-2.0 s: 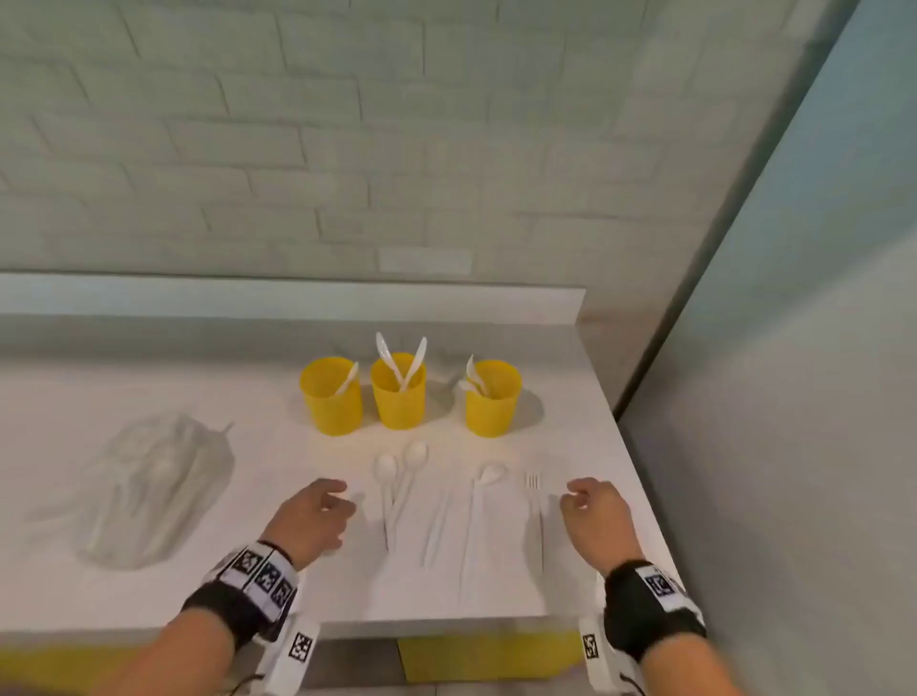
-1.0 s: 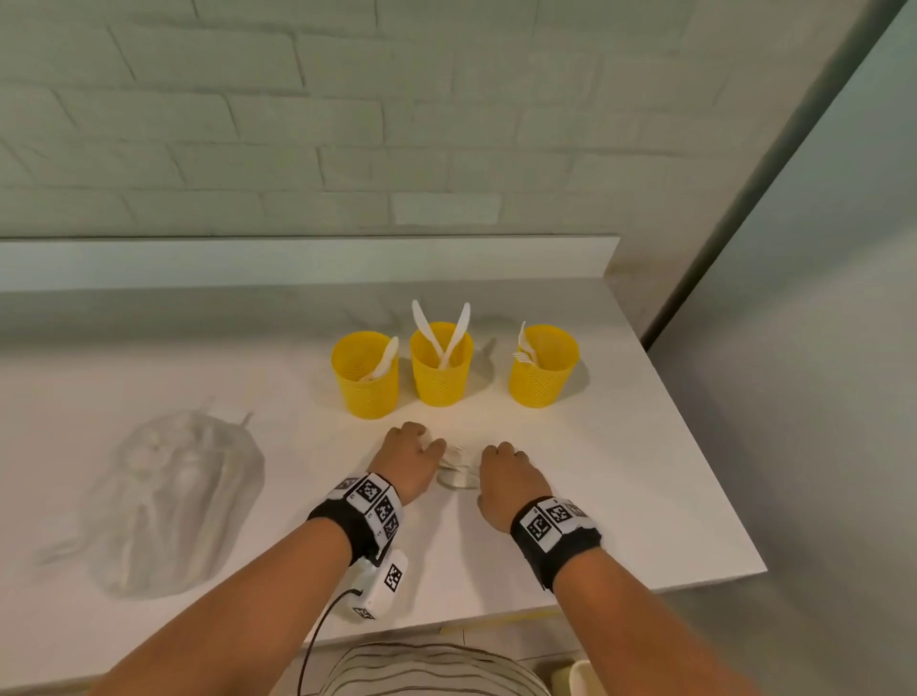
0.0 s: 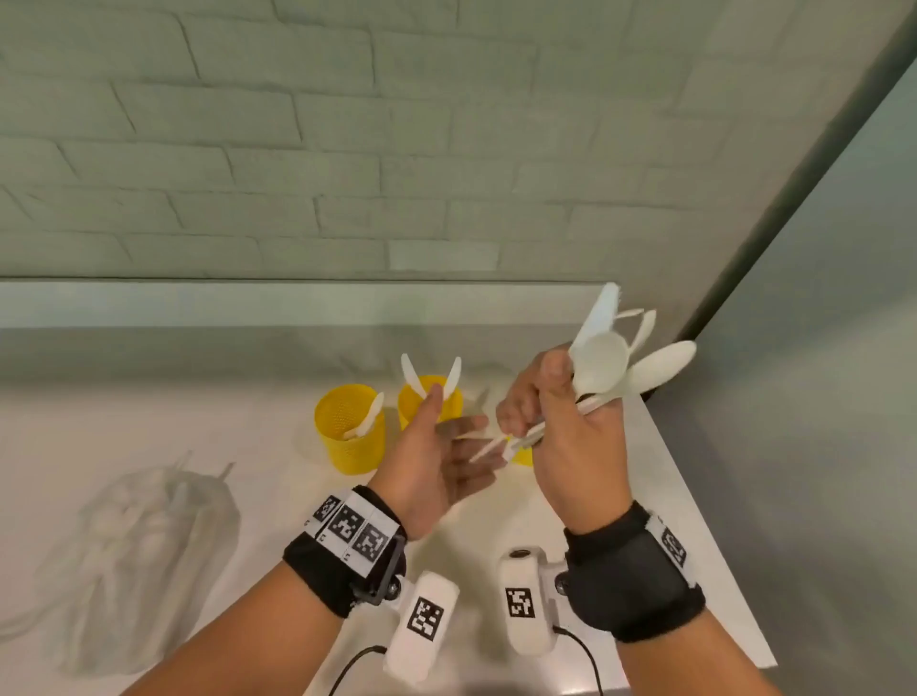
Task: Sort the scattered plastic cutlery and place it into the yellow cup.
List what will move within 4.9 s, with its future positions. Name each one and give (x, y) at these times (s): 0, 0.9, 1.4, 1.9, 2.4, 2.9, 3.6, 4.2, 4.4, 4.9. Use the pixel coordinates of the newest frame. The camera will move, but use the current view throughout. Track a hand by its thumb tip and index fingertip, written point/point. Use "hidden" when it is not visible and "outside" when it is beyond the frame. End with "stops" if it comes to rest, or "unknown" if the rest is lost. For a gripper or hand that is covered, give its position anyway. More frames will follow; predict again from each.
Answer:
small bunch of white plastic cutlery: (595, 380) (585, 402) (534, 412) (535, 408) (573, 410) (519, 394) (542, 401) (529, 412) (527, 428) (558, 426)
white plastic knives: (590, 333) (511, 355) (467, 358) (452, 371) (454, 352) (484, 388) (428, 375) (405, 381) stops
white plastic forks: hidden hidden hidden hidden hidden (496, 385) (528, 386) (504, 395) (497, 410) (488, 405)
left hand: (443, 383)/(492, 422) (473, 277)/(506, 276) (518, 350)/(519, 353) (498, 372)/(497, 368) (411, 291)/(422, 300) (479, 317)/(485, 349) (439, 355)/(426, 345) (505, 373)/(510, 371) (498, 392)/(505, 387) (481, 367)/(480, 364)
right hand: (547, 353)/(538, 407) (554, 403)/(549, 448) (511, 431)/(513, 459) (509, 417)/(496, 444) (550, 414)/(542, 444) (483, 415)/(488, 427) (520, 411)/(510, 404) (514, 407)/(485, 428) (512, 417)/(480, 430) (533, 415)/(497, 434)

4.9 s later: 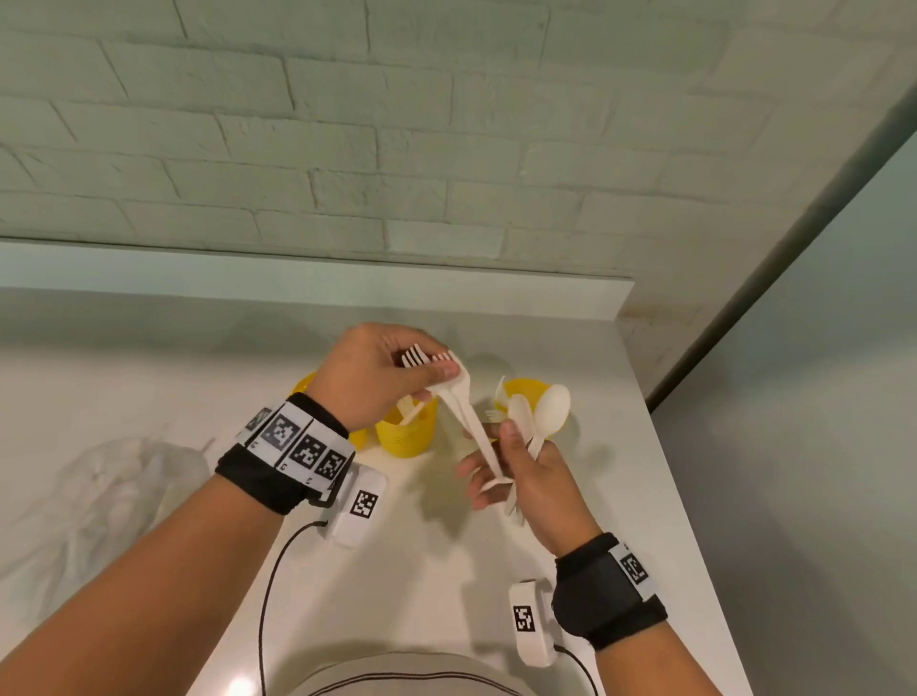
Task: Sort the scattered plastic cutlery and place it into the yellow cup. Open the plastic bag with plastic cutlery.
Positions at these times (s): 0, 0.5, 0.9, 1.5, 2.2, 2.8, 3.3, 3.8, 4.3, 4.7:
translucent plastic bag of cutlery: (107, 517) (107, 517) (107, 517) (107, 517) (107, 517) (98, 519) (134, 551) (312, 543) (322, 553) (324, 548)
small bunch of white plastic cutlery: (533, 433) (619, 422) (557, 408) (432, 416) (339, 351) (332, 387) (327, 412) stops
white plastic forks: (461, 405) (532, 384) (524, 391) (512, 400) stops
left hand: (451, 365)/(452, 361) (543, 356)/(539, 351) (526, 349)/(541, 341) (418, 379)/(428, 372) (302, 423)/(310, 406) (69, 498)/(62, 453) (94, 533)/(103, 494) (281, 533)/(279, 530) (304, 526)/(305, 502) (312, 510)/(302, 490)
right hand: (506, 420)/(470, 435) (582, 417)/(573, 430) (561, 421)/(529, 417) (428, 402)/(413, 433) (350, 335)/(342, 330) (214, 418)/(211, 386) (141, 553)/(152, 503) (323, 534)/(330, 512) (340, 525)/(342, 506) (349, 521)/(358, 496)

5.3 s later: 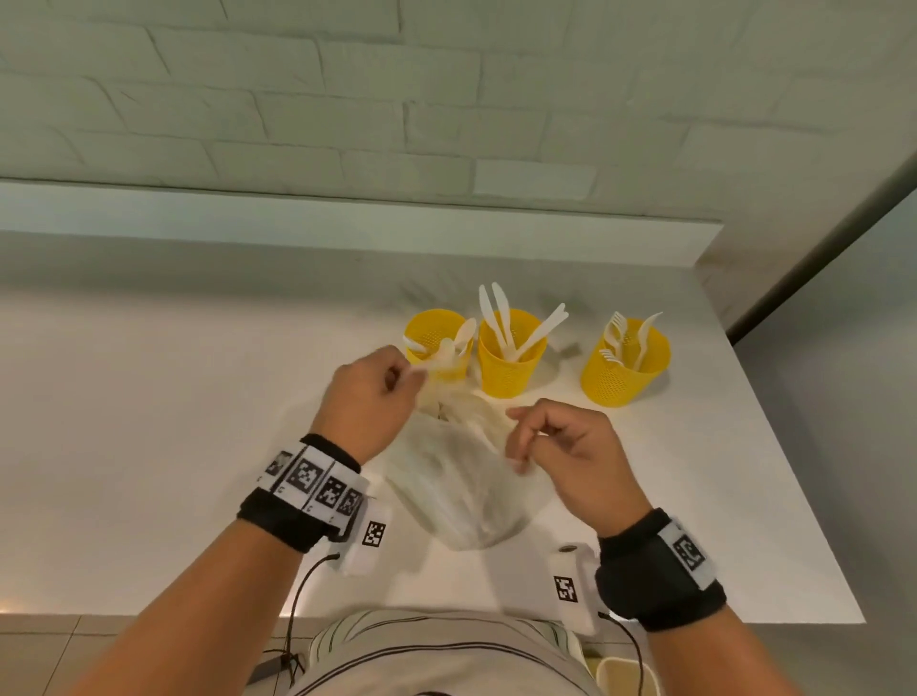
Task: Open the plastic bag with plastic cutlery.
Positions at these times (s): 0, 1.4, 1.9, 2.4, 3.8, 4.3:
left hand: (420, 371)/(403, 392) (399, 404)/(405, 397) (390, 410)/(396, 413) (449, 383)/(446, 376) (442, 418)/(402, 407) (382, 473)/(399, 428)
right hand: (529, 449)/(519, 457) (550, 457)/(552, 451) (555, 455)/(543, 443) (520, 430)/(516, 462) (521, 399)/(525, 401) (542, 463)/(534, 458)

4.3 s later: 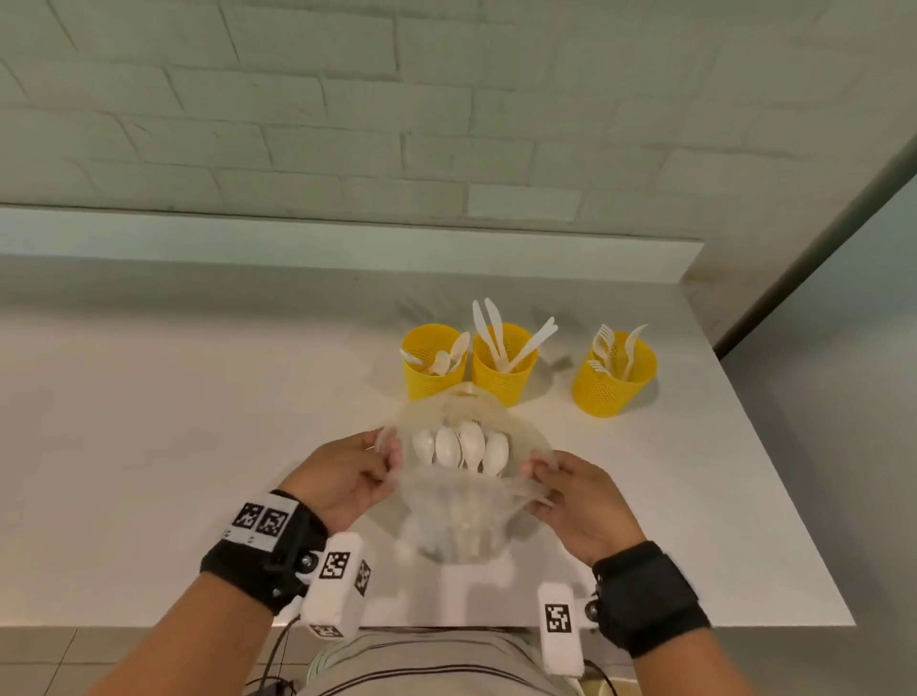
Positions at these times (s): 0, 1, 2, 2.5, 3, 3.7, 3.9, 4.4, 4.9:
translucent plastic bag of cutlery: (461, 481) (446, 501) (446, 509) (457, 517) (456, 524) (465, 523) (472, 528) (468, 528) (464, 530)
left hand: (381, 481)/(397, 437) (413, 401)/(413, 432) (462, 448)/(465, 429) (446, 475)/(441, 414) (454, 484)/(458, 420) (458, 490)/(451, 401) (457, 486)/(451, 406) (454, 486)/(435, 412) (474, 492)/(441, 411)
right hand: (535, 469)/(527, 465) (485, 407)/(473, 406) (491, 478)/(484, 486) (494, 466)/(503, 448) (493, 474)/(485, 444) (498, 489)/(480, 439) (495, 489)/(493, 450) (494, 486)/(488, 457) (487, 485)/(484, 462)

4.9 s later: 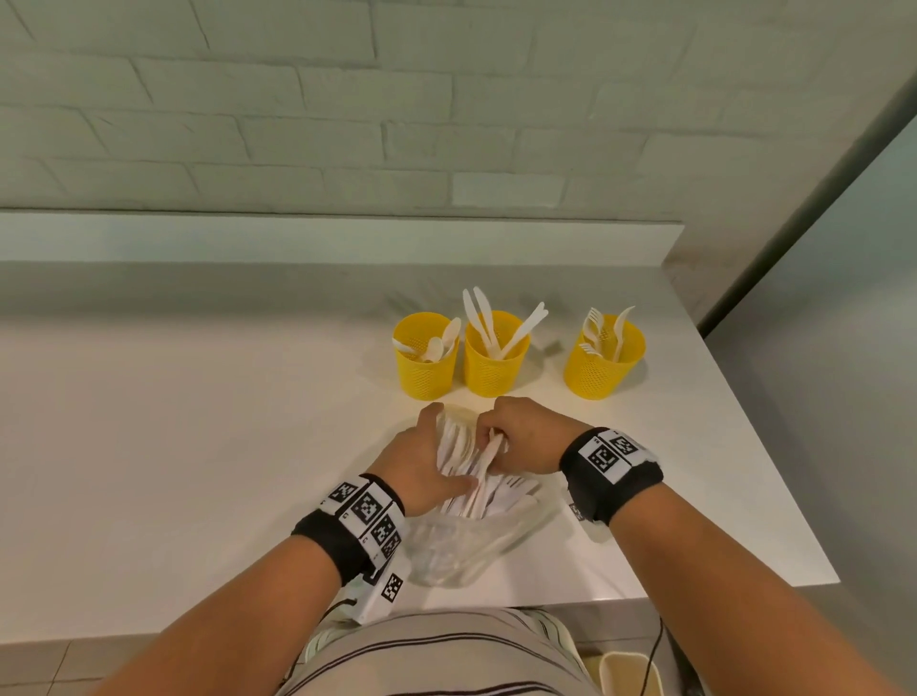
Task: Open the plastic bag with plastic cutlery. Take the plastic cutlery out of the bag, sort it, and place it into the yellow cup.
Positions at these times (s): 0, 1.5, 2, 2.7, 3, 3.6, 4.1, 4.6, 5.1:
translucent plastic bag of cutlery: (466, 517) (534, 454) stops
large bunch of white plastic cutlery: (458, 452) (480, 454) (482, 455) (445, 398) (474, 348) (577, 339) (634, 340) (732, 309) (690, 331)
left hand: (474, 478)/(437, 401) (489, 485)/(476, 407) (489, 474)/(476, 412) (464, 388)/(455, 343) (500, 358)/(476, 297) (604, 308)/(610, 273) (686, 267)/(668, 225) (664, 292)/(686, 331) (741, 358)/(738, 346)
right hand: (486, 471)/(482, 448) (513, 463)/(507, 454) (524, 445)/(523, 446) (476, 445)/(478, 416) (443, 435)/(436, 406) (532, 417)/(546, 427) (600, 383)/(618, 375) (660, 333)/(673, 337) (649, 407)/(646, 367)

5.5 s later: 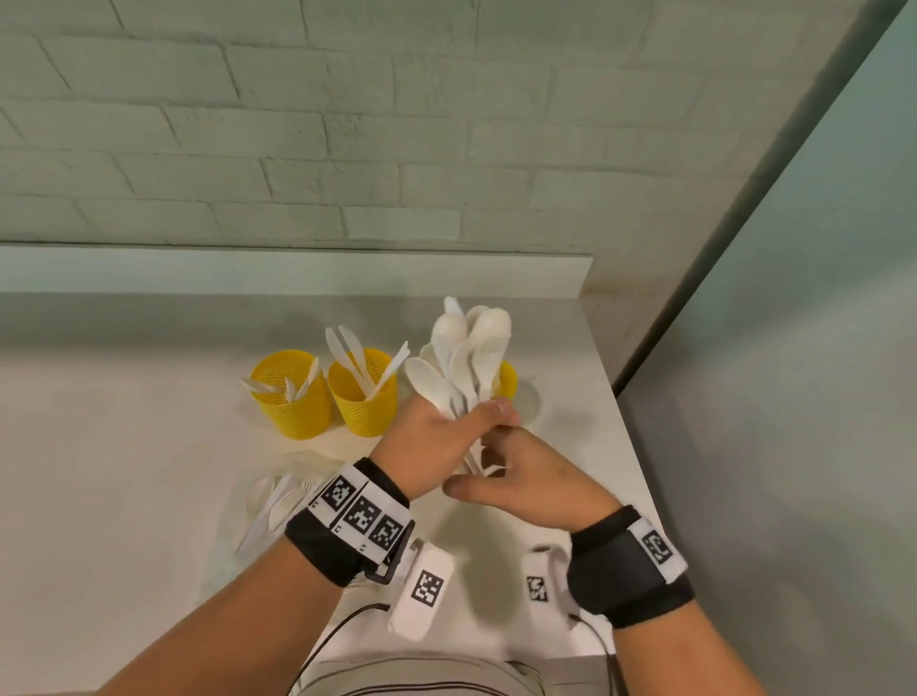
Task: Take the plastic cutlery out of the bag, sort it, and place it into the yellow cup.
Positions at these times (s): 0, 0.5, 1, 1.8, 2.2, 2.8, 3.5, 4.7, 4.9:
large bunch of white plastic cutlery: (461, 373) (404, 382) (372, 390) (368, 390) (373, 407) (332, 390) (280, 368) (304, 352) (303, 355)
white plastic knives: hidden hidden (442, 297) (434, 341) (461, 334) (472, 348) (355, 346) hidden hidden
left hand: (502, 402)/(509, 412) (436, 416)/(422, 414) (386, 431)/(378, 406) (358, 422)/(346, 397) (359, 437)/(362, 408) (345, 422)/(339, 396) (305, 396)/(313, 399) (333, 395)/(318, 362) (331, 398)/(315, 359)
right hand: (450, 487)/(444, 444) (404, 358)/(407, 358) (542, 237)/(522, 249) (392, 334)/(382, 339) (515, 284)/(494, 293) (527, 288)/(499, 294) (358, 310)/(351, 341) (303, 336)/(317, 329) (323, 339)/(324, 336)

